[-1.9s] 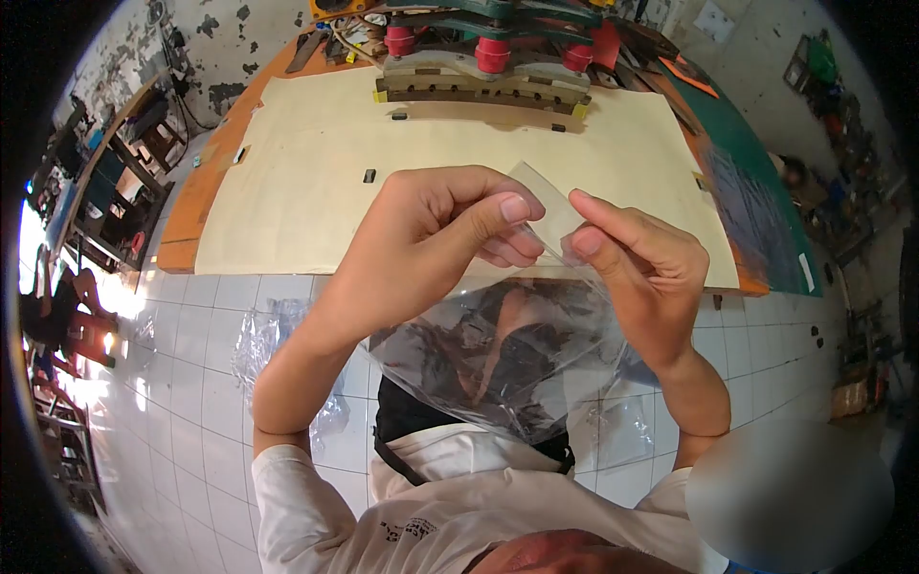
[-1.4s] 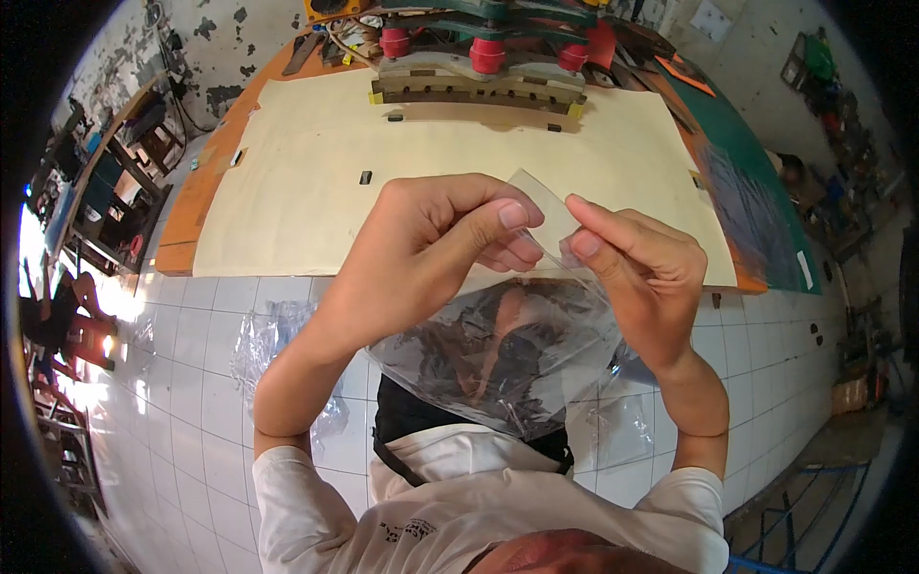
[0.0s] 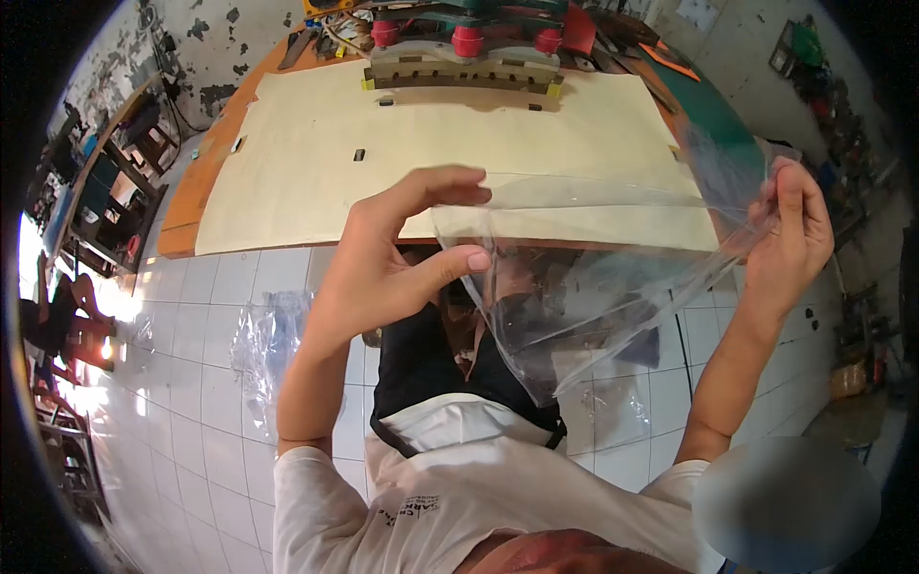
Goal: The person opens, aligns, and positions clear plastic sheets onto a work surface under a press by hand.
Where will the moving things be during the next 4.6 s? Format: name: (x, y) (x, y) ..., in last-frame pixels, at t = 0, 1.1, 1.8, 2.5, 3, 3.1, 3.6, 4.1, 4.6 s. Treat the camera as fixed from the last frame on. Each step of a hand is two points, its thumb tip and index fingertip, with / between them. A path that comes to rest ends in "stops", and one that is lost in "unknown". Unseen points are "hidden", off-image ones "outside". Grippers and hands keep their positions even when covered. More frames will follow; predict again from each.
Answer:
clear plastic bag: (589, 273) (549, 246) (541, 214) (546, 208) (540, 235) (534, 231) (485, 219) (463, 232) (503, 279)
left hand: (488, 262)/(474, 183) (443, 239)/(437, 227) (459, 210)/(437, 143) (469, 202)/(410, 144) (423, 166)/(353, 93) (458, 97)/(406, 21) (529, 39)/(522, 58) (503, 24)/(492, 39) (580, 29)/(565, 39)
right hand: (790, 169)/(778, 157) (736, 136)/(727, 129) (752, 124)/(747, 115) (769, 128)/(760, 114) (743, 101)/(736, 88) (699, 86)/(680, 72) (615, 120)/(604, 92) (661, 238)/(611, 234) (429, 301)/(392, 266)

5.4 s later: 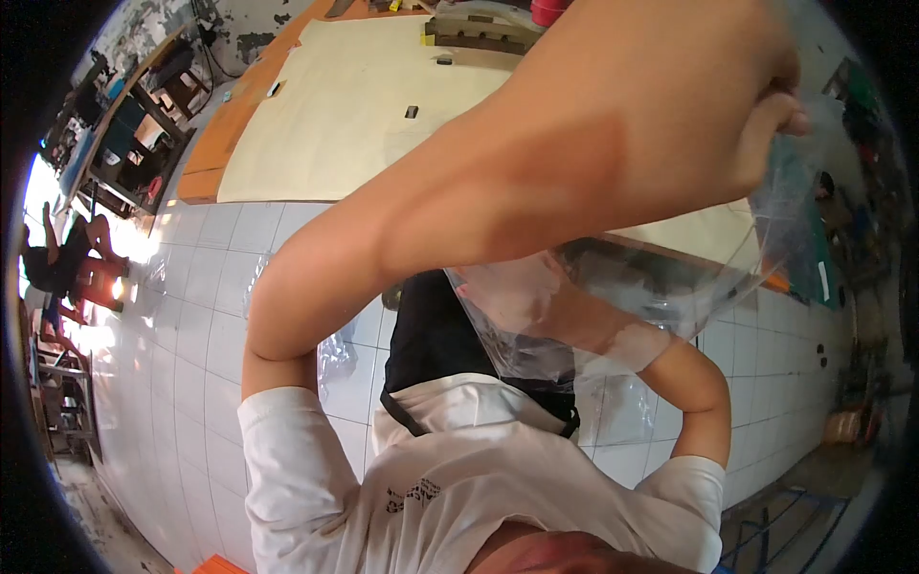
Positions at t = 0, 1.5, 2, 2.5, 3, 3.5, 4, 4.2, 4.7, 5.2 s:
clear plastic bag: (617, 280) (587, 283) (589, 282) (656, 269) (623, 252) (614, 253) (610, 255) (602, 249) (602, 272) (599, 286)
left hand: (778, 91)/(749, 92) (672, 142)/(652, 152) (683, 160)/(666, 160) (546, 223)/(552, 178) (518, 204)/(518, 163) (510, 176)/(516, 155) (500, 175)/(507, 165) (492, 169)/(502, 164) (447, 193)/(454, 196) (430, 223)/(437, 224)
right hand: (463, 286)/(449, 249) (698, 125)/(684, 114) (712, 153)/(701, 142) (849, 189)/(840, 174) (850, 181)/(842, 166) (827, 170)/(820, 158) (812, 161)/(800, 150) (807, 159)/(795, 147) (783, 170)/(765, 164) (773, 171)/(752, 167)

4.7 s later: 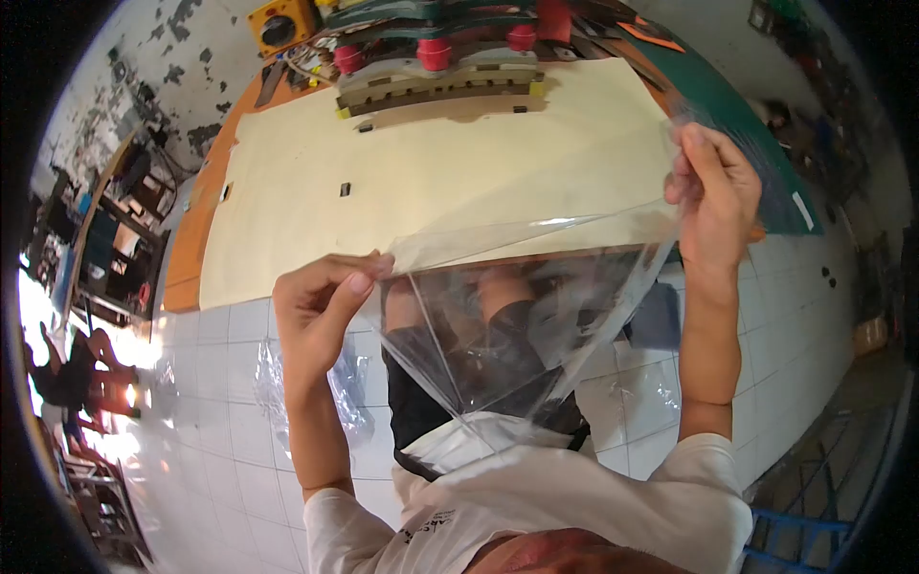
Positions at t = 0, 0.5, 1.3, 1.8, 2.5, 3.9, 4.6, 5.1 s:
clear plastic bag: (517, 309) (518, 322) (510, 323) (499, 319) (477, 332) (418, 360) (439, 343) (446, 344)
left hand: (365, 276)/(375, 274) (361, 304)/(371, 301) (386, 287)/(392, 272) (382, 274)/(387, 264) (319, 272)/(338, 274) (298, 307)/(313, 314) (313, 281)/(335, 291) (327, 282)/(341, 289)
right hand: (693, 130)/(674, 131) (681, 136)/(659, 141) (702, 133)/(686, 137) (705, 136)/(690, 142) (678, 169)/(662, 177) (657, 201)/(643, 213) (648, 197)/(634, 209) (642, 197)/(629, 202)

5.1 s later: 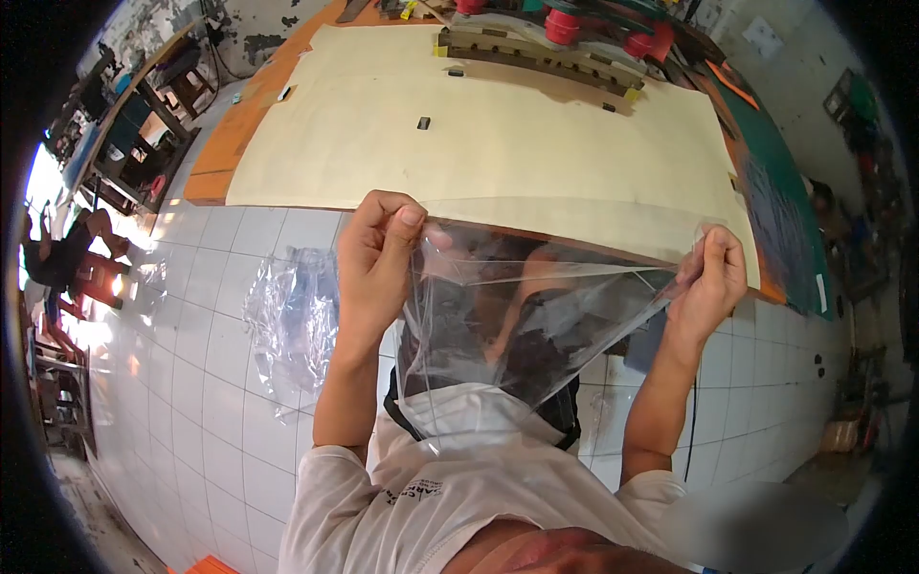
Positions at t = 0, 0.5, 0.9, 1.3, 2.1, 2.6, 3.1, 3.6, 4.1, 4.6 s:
clear plastic bag: (517, 304) (516, 311) (513, 294) (517, 237) (502, 196) (500, 196) (499, 194) stops
left hand: (412, 204)/(421, 216) (422, 235)/(428, 228) (400, 166)/(407, 173) (401, 89)/(408, 100) (450, 75)/(445, 90) (452, 79)/(447, 90) (451, 74)/(439, 86) stops
right hand: (720, 228)/(706, 228) (720, 227)/(706, 227) (718, 211)/(706, 210) (709, 158)/(698, 164) (615, 119)/(612, 130) (615, 116)/(616, 127) (613, 115)/(618, 125) (614, 118)/(617, 129) (614, 117)/(619, 126) (614, 116)/(623, 125)

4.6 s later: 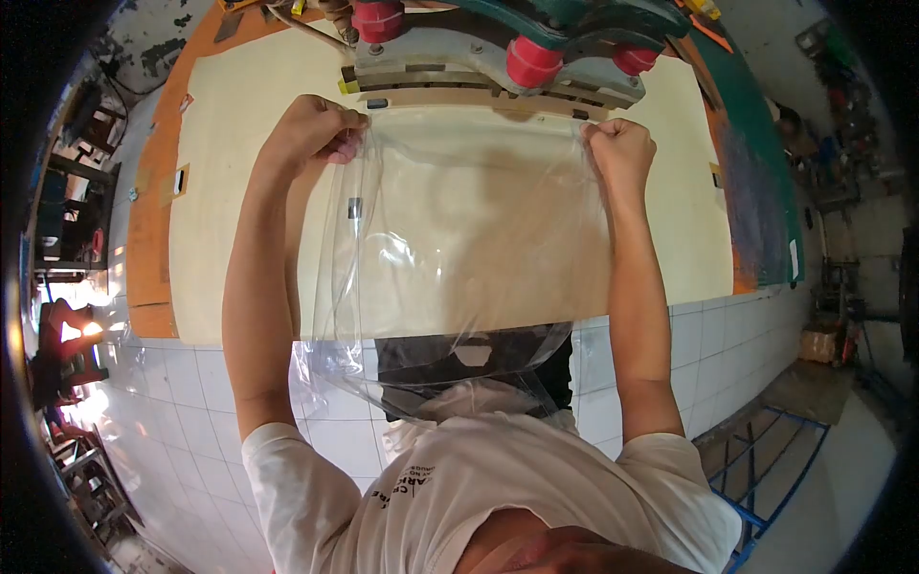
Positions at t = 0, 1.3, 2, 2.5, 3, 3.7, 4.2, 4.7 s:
left hand: (362, 119)/(355, 133) (360, 117)/(347, 136) (361, 113)/(344, 137) (362, 113)/(344, 134) (358, 113)/(348, 133) (363, 118)/(341, 144) stops

